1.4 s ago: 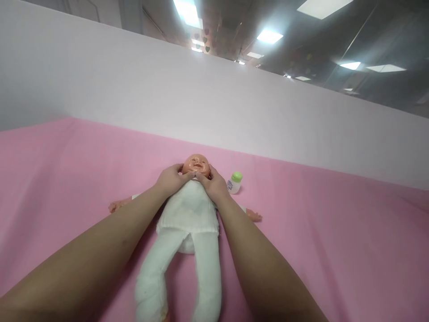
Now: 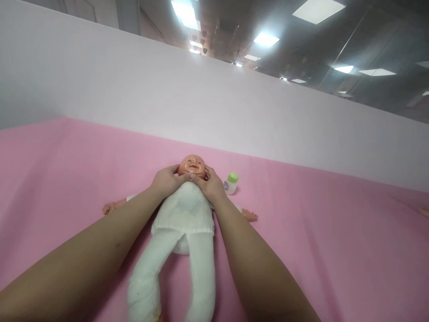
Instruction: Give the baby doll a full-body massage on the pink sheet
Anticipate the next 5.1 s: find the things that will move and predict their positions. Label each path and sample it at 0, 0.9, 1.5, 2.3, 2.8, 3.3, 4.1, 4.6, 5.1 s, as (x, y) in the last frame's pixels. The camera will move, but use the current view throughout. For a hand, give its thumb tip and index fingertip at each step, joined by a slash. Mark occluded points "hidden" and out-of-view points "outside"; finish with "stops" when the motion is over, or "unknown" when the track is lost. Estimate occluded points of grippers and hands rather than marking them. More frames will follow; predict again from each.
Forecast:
left hand: (192, 175)/(188, 169) (185, 166)/(186, 172) (192, 176)/(188, 170) (186, 168)/(186, 175) (191, 173)/(185, 170) (190, 172)/(186, 170) (185, 167)/(185, 175) (192, 174)/(187, 171) (184, 168)/(186, 174)
right hand: (191, 176)/(203, 166) (202, 170)/(203, 165) (191, 177)/(202, 168) (201, 170)/(200, 167) (195, 173)/(202, 168) (196, 174)/(200, 167) (201, 169)/(199, 168) (194, 175)/(200, 168) (204, 169)/(200, 168)

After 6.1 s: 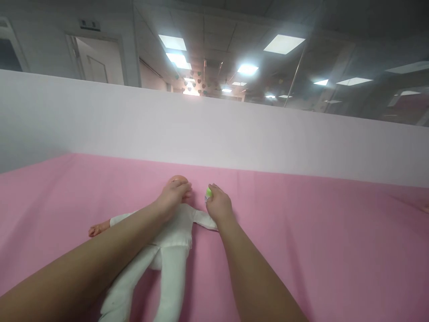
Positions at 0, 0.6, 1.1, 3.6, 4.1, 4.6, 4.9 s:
small white bottle with green cap: (209, 195) (205, 195) (208, 195) (201, 198) stops
left hand: (191, 184)/(191, 189) (202, 186)/(203, 193) (185, 190)/(191, 192) (157, 174)/(177, 179) (173, 181)/(191, 188) (157, 175)/(177, 179) (159, 175)/(173, 183)
right hand: (211, 200)/(207, 186) (210, 198)/(206, 187) (211, 197)/(211, 184) (148, 240)/(161, 195) (147, 236)/(168, 191) (137, 238)/(161, 200) (138, 247)/(156, 206)

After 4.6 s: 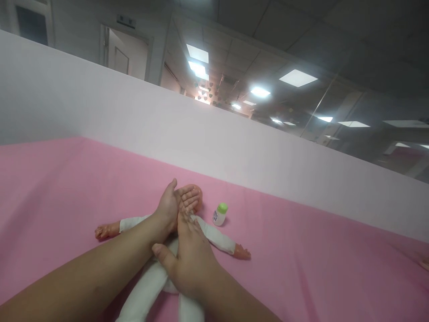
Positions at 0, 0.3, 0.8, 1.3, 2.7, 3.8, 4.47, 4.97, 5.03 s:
left hand: (176, 180)/(194, 188) (178, 181)/(189, 191) (179, 205)/(175, 214) (174, 187)/(184, 198) (173, 215)/(171, 223) (202, 298)/(215, 278) (168, 214)/(167, 223) stops
right hand: (155, 248)/(179, 209) (154, 258)/(173, 214) (166, 257)/(160, 241) (156, 274)/(170, 218) (169, 261)/(165, 234) (205, 234)/(201, 235) (201, 235)/(194, 225) outside/(136, 276) (143, 319)/(145, 266)

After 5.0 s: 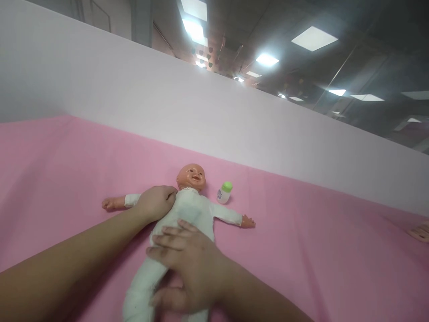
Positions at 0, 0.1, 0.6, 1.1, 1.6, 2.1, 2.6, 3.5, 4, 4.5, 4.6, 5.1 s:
left hand: (173, 195)/(174, 203) (173, 195)/(174, 203) (173, 194)/(176, 200) (214, 271)/(216, 278) (202, 234)/(210, 217) (172, 194)/(173, 200) (173, 197)/(173, 203) (207, 246)/(214, 252) (199, 225)/(207, 213) (173, 196)/(169, 205) (174, 196)/(170, 205) (176, 198)/(171, 206)
right hand: (147, 312)/(145, 255) (156, 293)/(153, 244) (201, 213)/(195, 199) (214, 212)/(206, 207) (213, 211)/(206, 209) (208, 213)/(200, 203) (150, 296)/(149, 247) (215, 210)/(210, 208) (210, 214)/(207, 208) (195, 231)/(186, 214) (176, 269)/(160, 248) (177, 239)/(175, 213)

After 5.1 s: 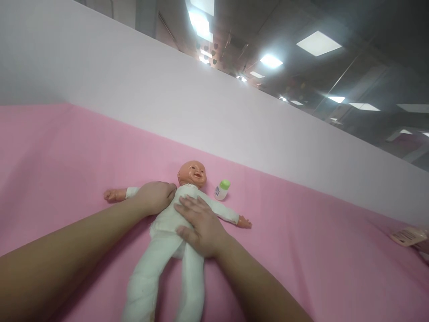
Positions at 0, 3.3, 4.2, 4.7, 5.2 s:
baby doll in white clothes: (179, 214) (188, 213) stops
right hand: (176, 230)/(174, 206) (239, 208)/(240, 204) (240, 205)/(239, 203) (234, 208)/(236, 211) (237, 204)/(234, 206)

